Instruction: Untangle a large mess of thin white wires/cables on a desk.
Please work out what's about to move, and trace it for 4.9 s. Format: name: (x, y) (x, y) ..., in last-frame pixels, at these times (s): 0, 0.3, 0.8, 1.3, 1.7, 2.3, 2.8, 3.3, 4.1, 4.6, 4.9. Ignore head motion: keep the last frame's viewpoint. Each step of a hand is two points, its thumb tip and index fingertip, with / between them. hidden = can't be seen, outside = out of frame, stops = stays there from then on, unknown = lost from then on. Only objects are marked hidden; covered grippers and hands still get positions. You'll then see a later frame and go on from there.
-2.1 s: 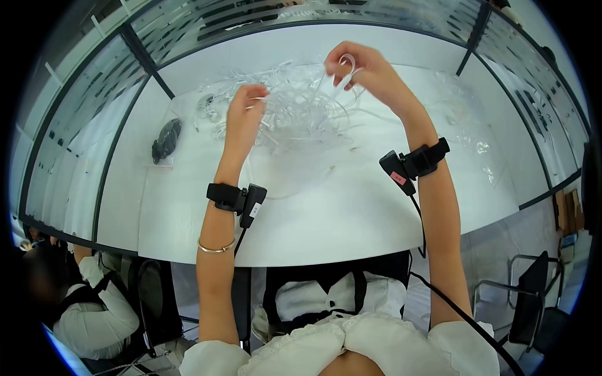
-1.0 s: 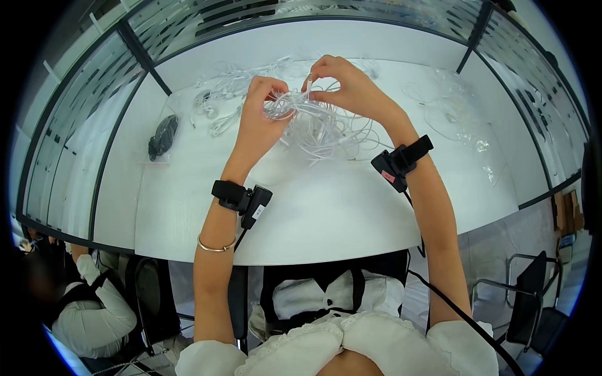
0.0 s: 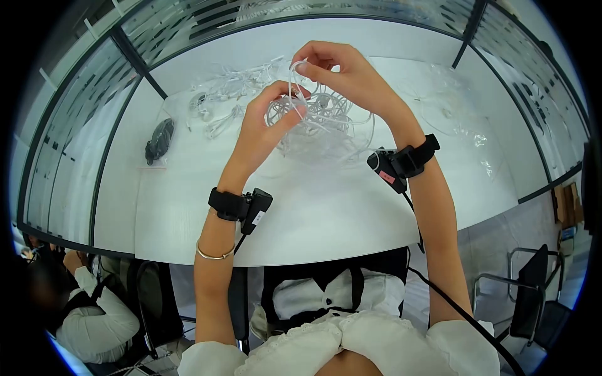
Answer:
tangled bundle of white earphone cables: (315, 118) (314, 124) (314, 126) (316, 127) (312, 129) (276, 130) (286, 108) (308, 121) (306, 114) (305, 118) (316, 110)
left hand: (304, 110)/(304, 96) (303, 108)/(294, 106) (300, 110)/(294, 107) (296, 106)/(300, 109) (270, 92)/(284, 104) (234, 107)/(233, 93) (247, 111)/(253, 95) (280, 142)/(289, 127) (295, 132)/(296, 123) (300, 133)/(292, 127) (303, 148)/(302, 126)
right hand: (300, 71)/(299, 71) (304, 78)/(301, 71) (307, 69)/(304, 67) (299, 79)/(277, 65) (307, 89)/(288, 66) (312, 142)/(299, 125) (329, 105)/(322, 92) (311, 158)/(305, 148) (316, 119)/(319, 121) (322, 121)/(325, 120) (347, 80)/(342, 84)

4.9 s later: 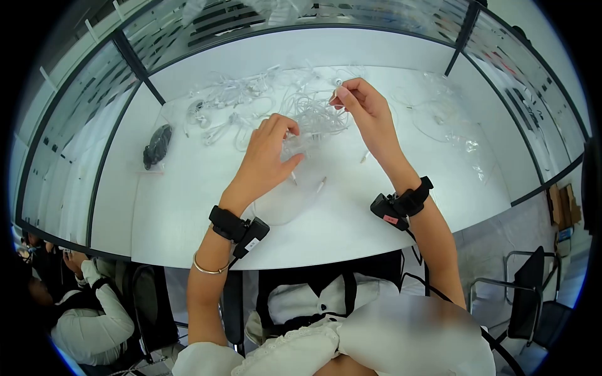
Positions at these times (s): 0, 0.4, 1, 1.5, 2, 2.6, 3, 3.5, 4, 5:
tangled bundle of white earphone cables: (310, 120) (314, 122) (308, 138) (303, 144) (310, 139) (300, 137) (299, 139) (313, 138) (318, 133) (300, 141)
left hand: (298, 157)/(297, 136) (269, 127)/(269, 121) (281, 125)/(275, 107) (290, 137)/(285, 119) (277, 130)/(271, 116) (266, 95)/(261, 84) (281, 75)/(257, 49) (288, 92)/(272, 71) (288, 114)/(285, 111) (232, 96)/(263, 101)
right hand: (340, 91)/(336, 95) (370, 64)/(360, 69) (329, 98)/(332, 97) (298, 136)/(306, 127) (325, 105)/(319, 111) (332, 130)/(340, 127) (289, 106)/(286, 97) (313, 100)/(314, 100) (380, 64)/(374, 62) (349, 104)/(338, 65)

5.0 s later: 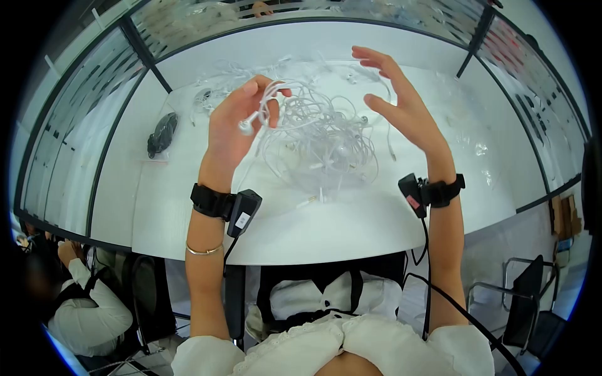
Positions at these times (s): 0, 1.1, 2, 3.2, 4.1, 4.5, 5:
tangled bundle of white earphone cables: (315, 133) (323, 135) (330, 141) (337, 133) (334, 145) (331, 147) (316, 146)
left hand: (245, 83)/(277, 90) (274, 97)/(283, 78) (290, 110)/(287, 94) (296, 124)/(298, 100) (299, 108)/(312, 100) (305, 123)/(315, 102) (244, 100)/(251, 91)
right hand: (367, 98)/(357, 57) (319, 102)/(329, 107) (308, 131)/(312, 121) (325, 61)/(332, 69) (314, 118)/(302, 81) (324, 117)/(305, 88) (311, 126)/(305, 118)

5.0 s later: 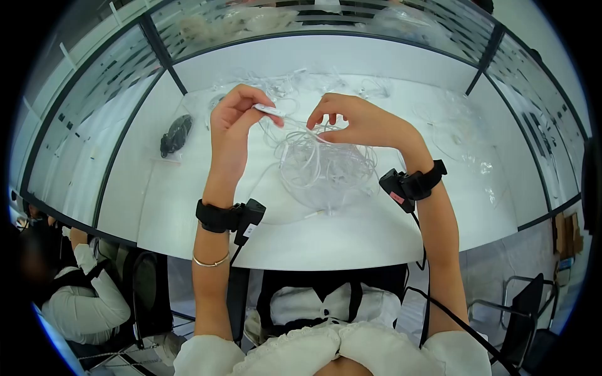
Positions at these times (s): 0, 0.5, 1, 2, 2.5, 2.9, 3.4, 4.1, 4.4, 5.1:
tangled bundle of white earphone cables: (325, 160) (306, 145) (301, 128) (283, 144) (287, 132) (298, 140) (309, 144) (297, 142) (299, 147) (299, 154)
left hand: (259, 113)/(267, 105) (203, 101)/(199, 83) (207, 99)/(208, 80) (194, 88)/(199, 76) (224, 99)/(227, 91) (284, 124)/(281, 109) (299, 129)/(295, 126) (261, 104)/(267, 107) (272, 128)/(275, 121) (289, 133)/(288, 131)
right hand: (321, 140)/(316, 133) (336, 111)/(350, 111) (358, 75)/(366, 79) (306, 122)/(302, 116) (310, 100)/(309, 98) (296, 104)/(292, 98) (311, 109)/(309, 102) (315, 114)/(314, 109) (309, 120)/(306, 115) (304, 125)/(298, 111)

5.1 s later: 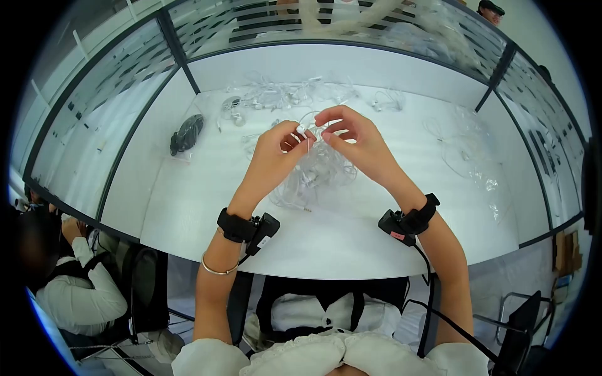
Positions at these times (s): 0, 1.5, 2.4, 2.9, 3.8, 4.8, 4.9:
tangled bundle of white earphone cables: (318, 164) (318, 166) (330, 166) (319, 160) (346, 154) (341, 175) (344, 184)
left hand: (309, 143)/(307, 141) (311, 150)/(304, 146) (317, 154)/(316, 144) (293, 134)/(296, 129) (259, 97)/(257, 112) (271, 114)/(259, 136) (276, 116)/(264, 137)
right hand: (325, 136)/(320, 122) (310, 153)/(314, 151) (336, 127)/(339, 117) (345, 138)/(333, 114) (371, 109)/(363, 113) (368, 146)/(369, 147) (371, 143)/(371, 147)

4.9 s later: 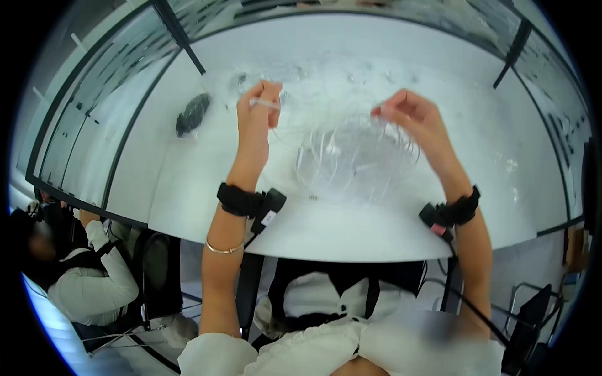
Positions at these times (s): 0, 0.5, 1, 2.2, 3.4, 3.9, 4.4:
tangled bundle of white earphone cables: (356, 152) (357, 139) (354, 134) (357, 103) (325, 126) (348, 129) (362, 122)
left hand: (279, 82)/(267, 104) (272, 81)/(271, 94) (261, 78)/(261, 89) (297, 83)/(300, 63) (259, 56)/(293, 67) (340, 87)/(344, 89) (352, 107)/(357, 90)
right hand: (385, 107)/(385, 112) (390, 104)/(388, 104) (408, 87)/(408, 89) (453, 45)/(455, 49) (318, 138)/(300, 113) (308, 139)/(309, 115) outside/(378, 20)

